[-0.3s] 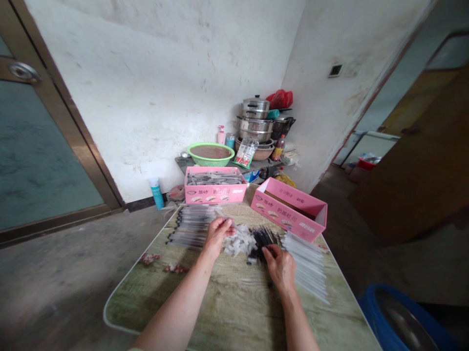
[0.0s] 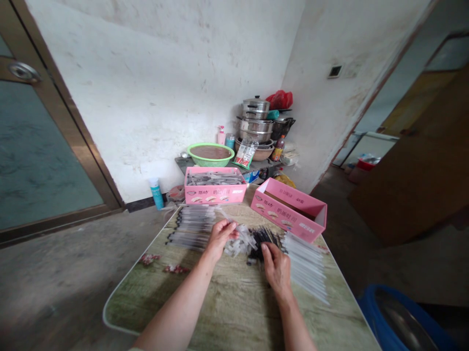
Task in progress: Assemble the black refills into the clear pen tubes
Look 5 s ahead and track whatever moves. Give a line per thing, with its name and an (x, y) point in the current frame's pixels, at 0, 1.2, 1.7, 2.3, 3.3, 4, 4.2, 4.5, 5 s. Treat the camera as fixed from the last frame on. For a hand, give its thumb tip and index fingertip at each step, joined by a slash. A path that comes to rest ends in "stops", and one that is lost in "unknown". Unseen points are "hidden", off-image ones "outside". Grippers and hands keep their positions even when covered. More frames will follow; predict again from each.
clear pen tube: (229, 224) (246, 236) (253, 254) (246, 245) (254, 247) (309, 247) (306, 247) hidden hidden
left hand: (237, 224)/(236, 226) (250, 238)/(253, 234) (246, 233)/(249, 232) unknown
right hand: (264, 246)/(260, 247) (256, 251)/(253, 261) (256, 251)/(245, 262) (245, 254)/(248, 267) (256, 249)/(253, 248) (304, 251)/(302, 248) (301, 254)/(300, 250) (293, 248)/(293, 245) (289, 246)/(288, 245)

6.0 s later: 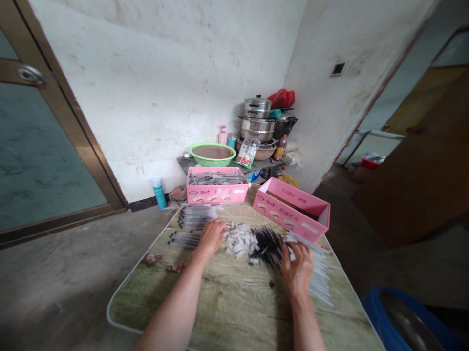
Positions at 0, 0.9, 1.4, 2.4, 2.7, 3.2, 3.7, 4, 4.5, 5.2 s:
clear pen tube: (208, 234) (229, 219) (238, 225) (226, 220) (230, 223) (208, 214) (214, 215) (215, 215) (231, 222) (253, 251)
black pen refill: hidden hidden hidden hidden (259, 244) (265, 234) (277, 248) hidden hidden hidden
left hand: (224, 233)/(229, 232) (233, 219)/(233, 216) (244, 226)/(242, 230) (236, 222)/(234, 226) (240, 224)/(237, 228) (216, 212)/(214, 216) (219, 214)/(218, 216) (220, 215)/(219, 217) (237, 224)/(238, 225) (245, 230)/(248, 229)
right hand: (286, 247)/(284, 245) (260, 246)/(254, 257) (256, 249)/(253, 260) (260, 251)/(260, 250) (259, 249)/(254, 250) (274, 248)/(272, 255) (277, 250)/(277, 250) (269, 257)/(262, 251) (268, 246)/(261, 248) (257, 249)/(247, 258)

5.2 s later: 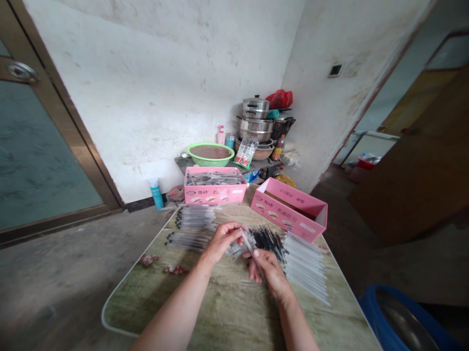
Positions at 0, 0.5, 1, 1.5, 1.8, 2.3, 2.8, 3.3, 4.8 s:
clear pen tube: (251, 252) (247, 245) (247, 245) (248, 247) (246, 245) (248, 245) (249, 247) (260, 246) hidden
left hand: (243, 230)/(246, 230) (246, 232)/(243, 236) (245, 230)/(242, 234) (247, 232)/(244, 235) (245, 230)/(242, 233) (246, 231)/(243, 234) (245, 229)/(242, 234) (236, 228)/(238, 224) (209, 239)/(213, 237)
right hand: (255, 250)/(245, 259) (249, 252)/(251, 265) (249, 252)/(248, 262) (250, 251)/(247, 264) (248, 249)/(245, 261) (248, 250)/(247, 257) (248, 253)/(246, 264) (260, 246)/(258, 241) (287, 245)/(286, 241)

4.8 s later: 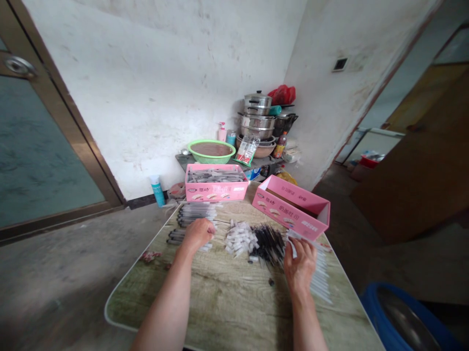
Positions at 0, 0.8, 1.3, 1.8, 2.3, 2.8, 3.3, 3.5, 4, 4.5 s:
clear pen tube: hidden (210, 208) (212, 209) (237, 224) (234, 221) (234, 220) (233, 222) (234, 222) (232, 221) (220, 218)
left hand: (210, 236)/(214, 234) (217, 211)/(216, 210) (216, 209)/(216, 209) (240, 222)/(241, 225) (239, 221)/(239, 225) (240, 221)/(240, 226) (239, 222)/(239, 225) (239, 221)/(239, 225) (238, 220)/(238, 224) (229, 215)/(229, 218)
right hand: (289, 243)/(288, 239) (281, 244)/(280, 238) (259, 246)/(252, 253) (259, 244)/(252, 255) (254, 248)/(255, 255) (256, 246)/(254, 253) (257, 244)/(252, 255) (254, 247)/(254, 252) (256, 246)/(254, 255) (257, 247)/(256, 249)

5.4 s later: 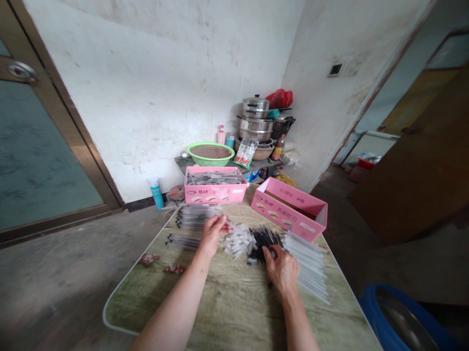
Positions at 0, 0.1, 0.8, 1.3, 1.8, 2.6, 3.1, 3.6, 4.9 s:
clear pen tube: (219, 219) (231, 225) (250, 249) (247, 246) (245, 243) (250, 251) (305, 245) hidden hidden
left hand: (227, 217)/(228, 220) (237, 224)/(239, 227) (246, 231)/(246, 234) (243, 228)/(242, 232) (242, 228)/(239, 232) (234, 222)/(233, 225) (240, 236)/(246, 231) (232, 230)/(237, 224) (201, 238)/(208, 231)
right hand: (266, 247)/(268, 252) (267, 245)/(265, 251) (254, 250)/(247, 263) (249, 250)/(245, 262) (247, 250)/(247, 260) (247, 252)/(246, 253) (305, 245)/(304, 242) (303, 246)/(300, 240) (284, 245)/(284, 240)

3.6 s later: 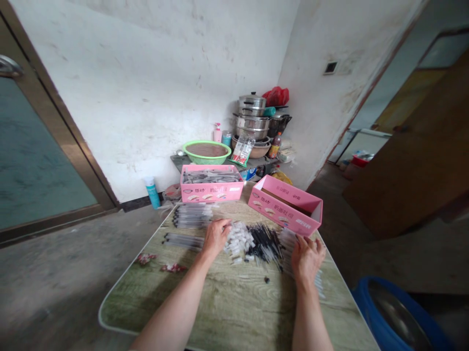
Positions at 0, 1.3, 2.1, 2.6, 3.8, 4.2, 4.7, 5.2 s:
clear pen tube: hidden hidden (199, 231) (214, 225) (226, 220) stops
left hand: (230, 228)/(235, 222) (199, 236)/(206, 229) (204, 235)/(208, 234) (219, 214)/(221, 209) (233, 219)/(233, 222) stops
right hand: (300, 242)/(297, 236) (282, 242)/(281, 236) (277, 242)/(276, 236) (260, 241)/(257, 234) (248, 246)/(247, 247) (246, 247)/(246, 247) (245, 246)/(247, 250) (247, 246)/(246, 251)

